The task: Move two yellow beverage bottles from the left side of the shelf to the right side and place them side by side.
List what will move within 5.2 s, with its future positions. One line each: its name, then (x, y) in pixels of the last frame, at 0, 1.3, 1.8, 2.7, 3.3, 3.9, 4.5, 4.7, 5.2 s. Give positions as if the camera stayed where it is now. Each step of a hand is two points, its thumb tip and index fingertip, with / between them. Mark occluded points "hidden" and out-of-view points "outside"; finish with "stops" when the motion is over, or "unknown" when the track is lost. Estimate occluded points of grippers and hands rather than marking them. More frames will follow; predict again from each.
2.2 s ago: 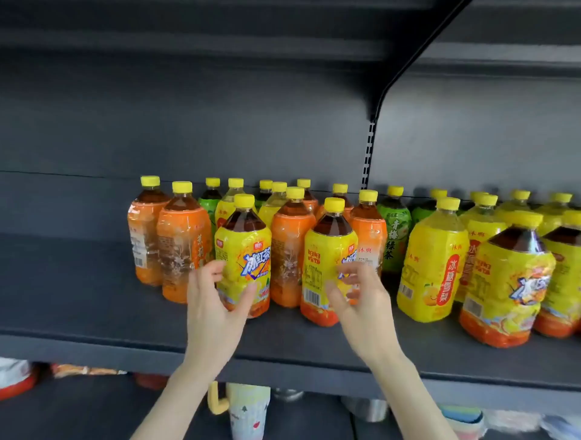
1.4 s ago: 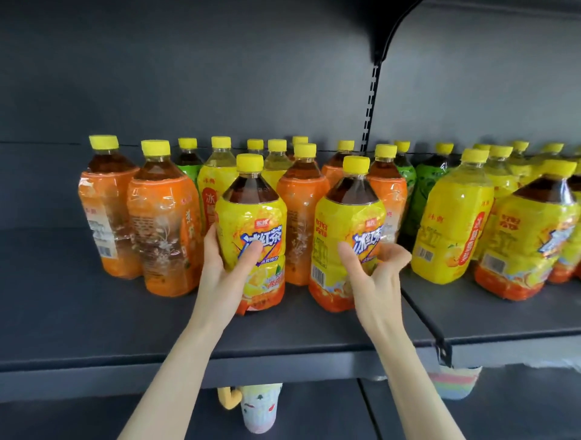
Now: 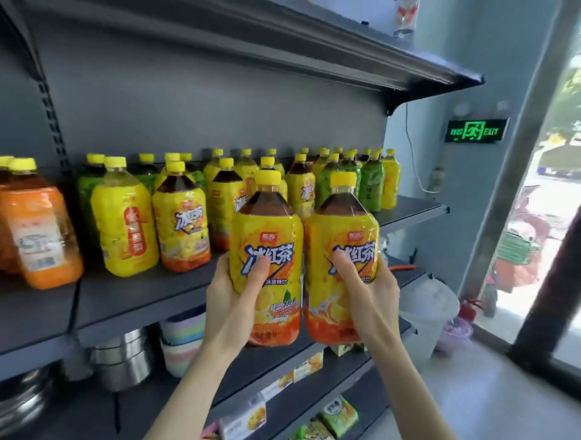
yellow-label iced tea bottle: (267, 261) (450, 184) (426, 177) (414, 179) (410, 180) (414, 179) (408, 178) (403, 178) (403, 178)
yellow-label iced tea bottle: (342, 260) (482, 184) (435, 179) (407, 175) (389, 174) (392, 167) stops
left hand: (265, 261)/(256, 240) (456, 181)/(441, 177) (435, 174)/(415, 174) (421, 181)/(405, 177) (419, 182)/(401, 178) (422, 180)/(406, 176) (413, 172)/(394, 172) (404, 174)/(393, 175) (403, 174)/(392, 174)
right hand: (339, 255)/(339, 252) (480, 182)/(473, 187) (432, 178)/(429, 179) (412, 181)/(406, 173) (395, 180)/(389, 174) (416, 174)/(406, 172) stops

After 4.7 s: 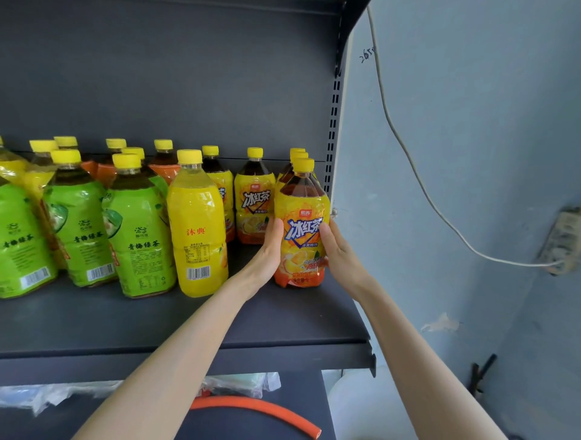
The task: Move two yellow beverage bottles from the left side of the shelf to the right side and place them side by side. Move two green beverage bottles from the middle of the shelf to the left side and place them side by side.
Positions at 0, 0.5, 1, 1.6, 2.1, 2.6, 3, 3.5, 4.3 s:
green plum tea bottle: (139, 228) (139, 228) (139, 228) (139, 228) (139, 228) (135, 229) (120, 230) stops
yellow pear drink bottle: (197, 225) (197, 225) (197, 225) (197, 225) (197, 225) (205, 224) (202, 224) (212, 225) (227, 225)
left hand: (281, 219)/(287, 215) (280, 219)/(281, 210) (284, 225)/(285, 225) (164, 247)/(169, 249) (122, 244)/(98, 213) (135, 245)/(99, 209) (129, 250)/(82, 218) (133, 250)/(84, 224) (76, 226)/(41, 210)
right hand: (317, 227)/(308, 211) (317, 225)/(311, 208) (316, 233)/(315, 224) (235, 243)/(236, 240) (164, 230)/(220, 209) (150, 226)/(222, 201) (135, 226)/(212, 198) (137, 227)/(214, 202) (93, 234)/(154, 220)

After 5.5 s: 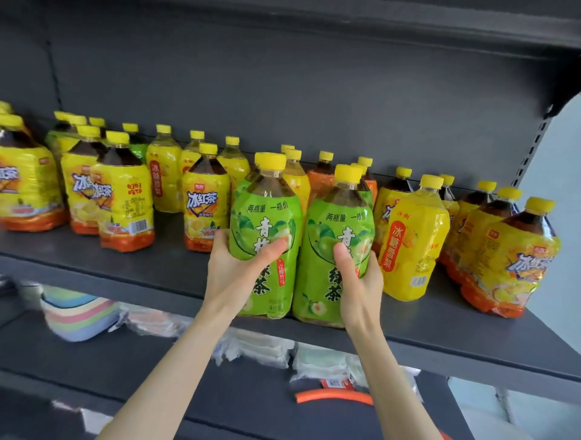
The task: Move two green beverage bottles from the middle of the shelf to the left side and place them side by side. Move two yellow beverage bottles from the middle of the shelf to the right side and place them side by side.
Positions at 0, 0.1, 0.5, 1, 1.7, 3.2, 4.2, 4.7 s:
green plum tea bottle: (336, 247) (305, 240) (104, 236) outside outside outside stops
green plum tea bottle: (265, 238) (229, 228) outside outside outside outside stops
yellow-label iced tea bottle: (23, 175) (23, 175) (23, 175) (23, 175) (23, 175) (19, 174) (39, 178) (2, 185)
yellow-label iced tea bottle: (86, 181) (86, 181) (86, 181) (86, 181) (86, 181) (86, 181) (81, 185) (53, 196)
left hand: (288, 243)/(254, 220) (248, 232)/(218, 213) outside outside outside outside (17, 198)/outside outside
right hand: (331, 245)/(341, 245) (302, 239)/(307, 234) (76, 230)/(120, 224) outside outside (35, 192)/(54, 189) (23, 150)/(75, 136) outside/(63, 155)

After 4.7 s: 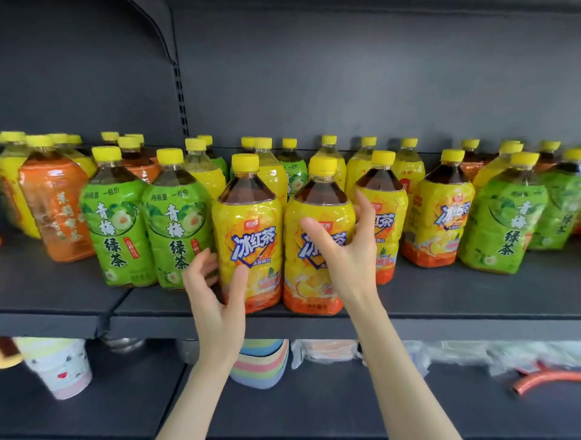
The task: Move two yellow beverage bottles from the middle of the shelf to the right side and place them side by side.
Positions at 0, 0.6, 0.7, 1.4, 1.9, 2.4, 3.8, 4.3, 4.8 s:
yellow-label iced tea bottle: (248, 235) (272, 232) (305, 226) outside outside outside outside outside outside
yellow-label iced tea bottle: (319, 238) (368, 243) (411, 243) outside outside outside outside outside outside
left hand: (253, 265)/(215, 246) (294, 255)/(263, 239) (336, 253)/(299, 233) outside outside outside outside outside outside
right hand: (298, 220)/(346, 189) (362, 248)/(370, 233) (412, 251)/(412, 236) outside outside outside outside outside outside

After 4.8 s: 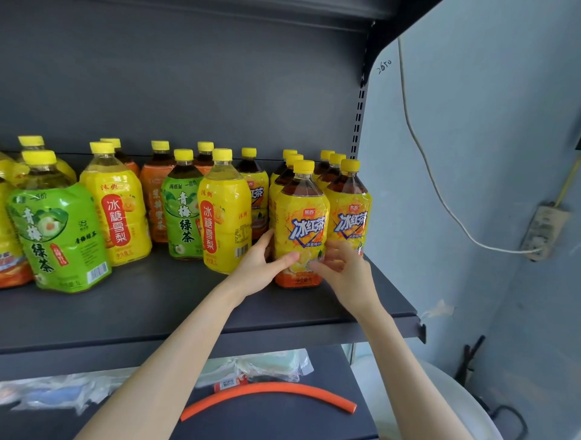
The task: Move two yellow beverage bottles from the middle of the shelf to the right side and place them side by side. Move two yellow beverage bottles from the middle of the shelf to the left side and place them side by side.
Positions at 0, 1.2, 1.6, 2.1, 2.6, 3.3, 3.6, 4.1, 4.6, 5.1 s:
yellow pear drink bottle: (224, 212) (224, 212) (224, 212) (208, 210) (196, 211) (154, 226) (148, 228) (154, 227) (177, 224) (177, 224)
green plum tea bottle: (58, 224) (58, 224) (58, 224) (58, 224) (58, 224) (51, 221) (62, 225) (33, 228) stops
left hand: (299, 250)/(284, 222) (293, 234)/(276, 209) (218, 247)/(221, 247) (180, 212)/(160, 194) (178, 207)/(159, 197) (70, 230)/(16, 215) (88, 230)/(10, 214) (72, 212)/(44, 191) (117, 186)/(77, 159) (123, 196)/(89, 168)
right hand: (309, 260)/(320, 241) (304, 257)/(314, 264) (260, 246)/(259, 253) (191, 208)/(250, 194) (190, 216)/(230, 198) (152, 224)/(195, 209) (151, 227)/(189, 207) (154, 227)/(195, 204) (175, 225)/(212, 205) (175, 225)/(211, 203)

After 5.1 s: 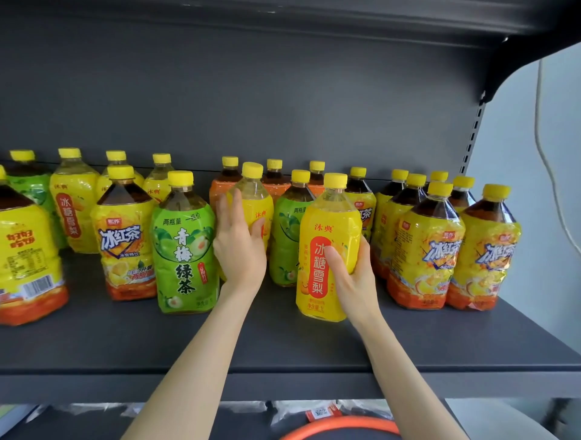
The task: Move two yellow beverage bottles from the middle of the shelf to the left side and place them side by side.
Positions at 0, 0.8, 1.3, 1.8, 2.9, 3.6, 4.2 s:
yellow pear drink bottle: (329, 249) (333, 257) (219, 261) outside outside outside outside
yellow pear drink bottle: (250, 222) (267, 256) (127, 258) outside outside outside (25, 233)
left hand: (261, 216)/(234, 188) (278, 261)/(252, 248) (72, 269)/(92, 241) outside outside outside outside
right hand: (327, 249)/(344, 226) (326, 257)/(341, 241) (217, 256)/(233, 236) outside outside/(7, 219) outside/(1, 217) outside/(18, 214)

